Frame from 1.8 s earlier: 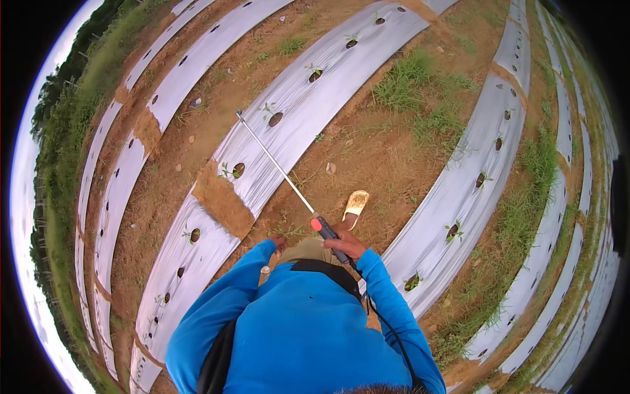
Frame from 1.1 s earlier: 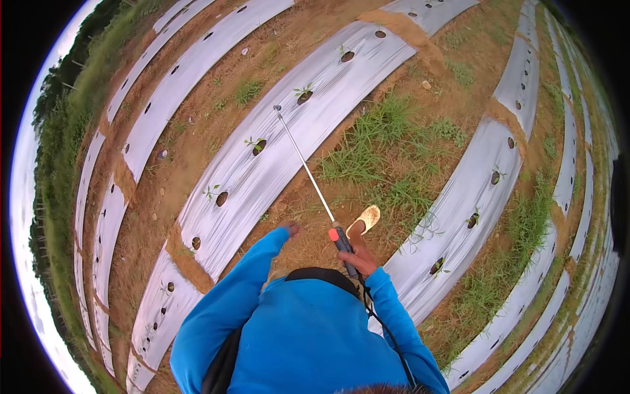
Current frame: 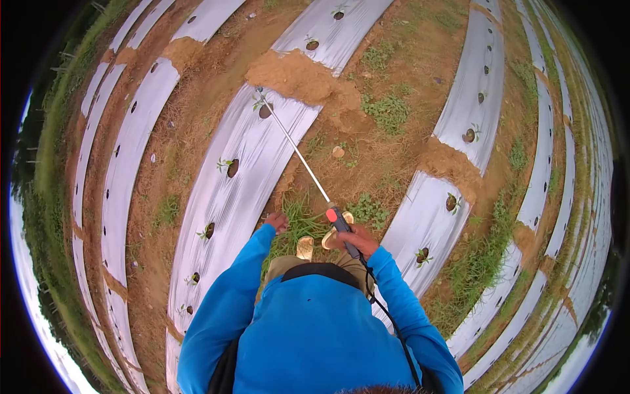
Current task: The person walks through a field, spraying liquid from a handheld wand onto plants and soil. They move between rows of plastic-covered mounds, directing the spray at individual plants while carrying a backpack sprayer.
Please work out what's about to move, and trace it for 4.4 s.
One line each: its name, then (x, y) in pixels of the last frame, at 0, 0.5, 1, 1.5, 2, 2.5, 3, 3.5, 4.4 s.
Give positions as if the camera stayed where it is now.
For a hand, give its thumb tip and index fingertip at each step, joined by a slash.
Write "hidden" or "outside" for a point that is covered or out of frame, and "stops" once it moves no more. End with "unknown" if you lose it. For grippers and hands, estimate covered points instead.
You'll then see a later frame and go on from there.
metal spray wand with grey and red handle: (309, 171) (391, 47) (415, 1) outside outside outside outside outside outside
left hand: (285, 216)/(286, 222) (339, 120)/(339, 128) (380, 62)/(380, 66) (411, 6)/(410, 10) outside outside outside outside outside
right hand: (339, 235)/(341, 237) (421, 82)/(418, 91) (442, 22)/(440, 30) outside outside outside outside outside outside

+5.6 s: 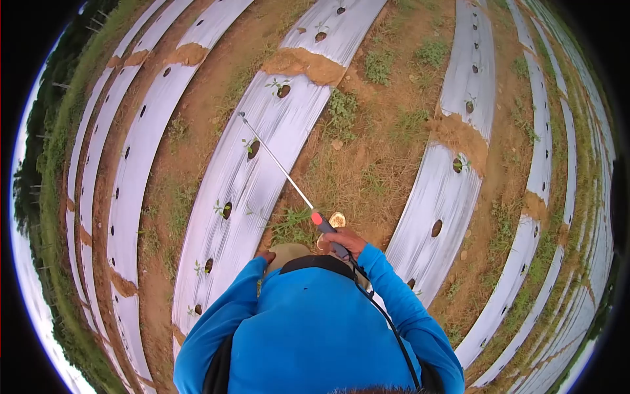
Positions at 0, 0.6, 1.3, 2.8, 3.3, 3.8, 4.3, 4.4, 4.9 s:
metal spray wand with grey and red handle: (293, 183) (369, 41) outside outside outside outside outside outside outside
left hand: (274, 255)/(272, 255) (345, 128)/(343, 133) (397, 24)/(396, 29) outside outside outside outside outside outside
right hand: (326, 237)/(328, 243) (404, 74)/(402, 82) outside/(441, 2) outside outside outside outside stops

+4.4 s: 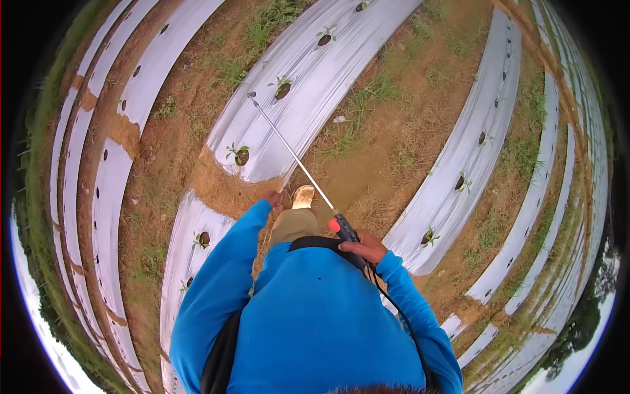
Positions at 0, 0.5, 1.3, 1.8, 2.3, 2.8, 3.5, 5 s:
metal spray wand with grey and red handle: (309, 176) (410, 60) outside outside outside outside outside hidden
left hand: (282, 198)/(280, 203) (345, 101)/(343, 108) (421, 6)/(421, 9) outside outside outside outside outside
right hand: (343, 247)/(351, 248) (443, 99)/(440, 108) (484, 2)/(485, 8) outside outside outside outside unknown

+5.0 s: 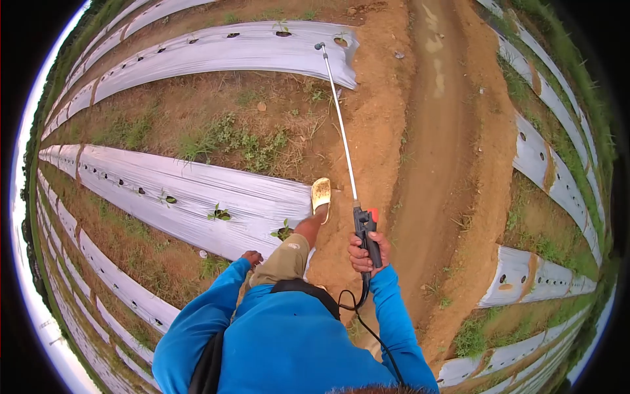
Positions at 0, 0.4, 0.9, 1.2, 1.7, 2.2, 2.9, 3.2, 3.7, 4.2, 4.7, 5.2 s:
metal spray wand with grey and red handle: (349, 165) (400, 45) outside outside outside outside outside outside outside outside outside outside
left hand: (261, 253)/(262, 256) (288, 154)/(291, 161) (300, 65)/(301, 69) (314, 26)/(316, 32) (334, 4)/(336, 9) outside outside outside outside outside outside outside
right hand: (373, 233)/(363, 243) (416, 81)/(406, 88) (389, 14)/(389, 19) outside outside outside outside outside outside outside outside outside

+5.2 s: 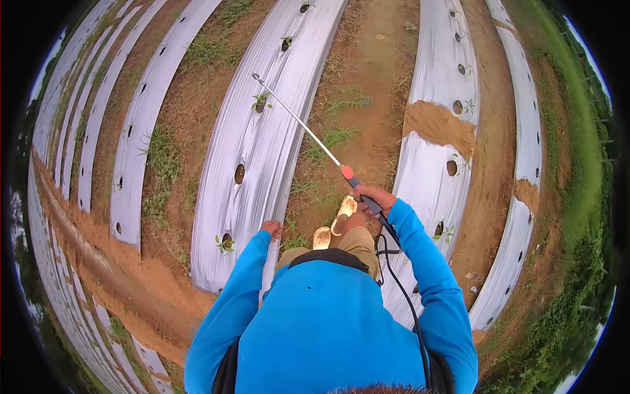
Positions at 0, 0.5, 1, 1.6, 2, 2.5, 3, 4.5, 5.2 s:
metal spray wand with grey and red handle: (323, 148) (350, 28) outside outside outside (476, 32) (480, 32) outside outside
left hand: (280, 223)/(281, 228) (290, 168)/(289, 173) (301, 94)/(300, 101) (320, 16)/(321, 20) (332, 28)/(332, 31) (339, 27)/(338, 30) (364, 9)/(364, 11) outside outside
right hand: (357, 192)/(364, 200) (363, 59)/(365, 71) (362, 10)/(362, 20) outside outside (481, 36)/(475, 36) (484, 36)/(478, 36) outside outside

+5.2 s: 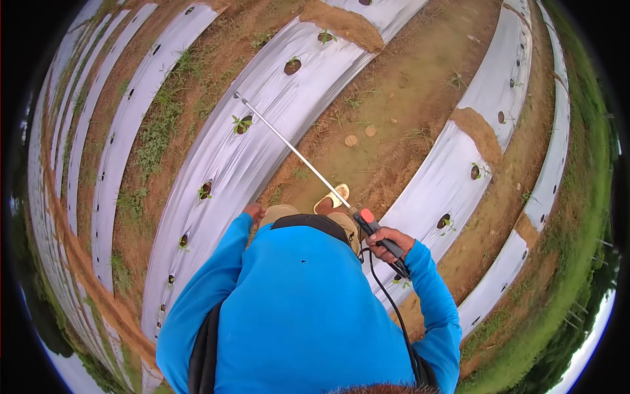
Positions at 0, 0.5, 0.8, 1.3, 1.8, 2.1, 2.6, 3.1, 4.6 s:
metal spray wand with grey and red handle: (323, 179) (349, 160) (391, 67) (450, 0) outside outside (509, 5) (541, 57) (533, 13)
left hand: (262, 208)/(263, 212) (287, 182)/(286, 180) (322, 124)/(323, 129) (356, 47)/(357, 51) (380, 39)/(379, 44) (403, 10)/(403, 14) (421, 11)/(418, 12) (446, 4)/(444, 6) outside
right hand: (376, 235)/(381, 243) (430, 186)/(436, 190) (458, 102)/(463, 109) (476, 28)/(478, 35) outside outside (512, 16)/(511, 19) (543, 56)/(540, 56) (534, 20)/(533, 22)

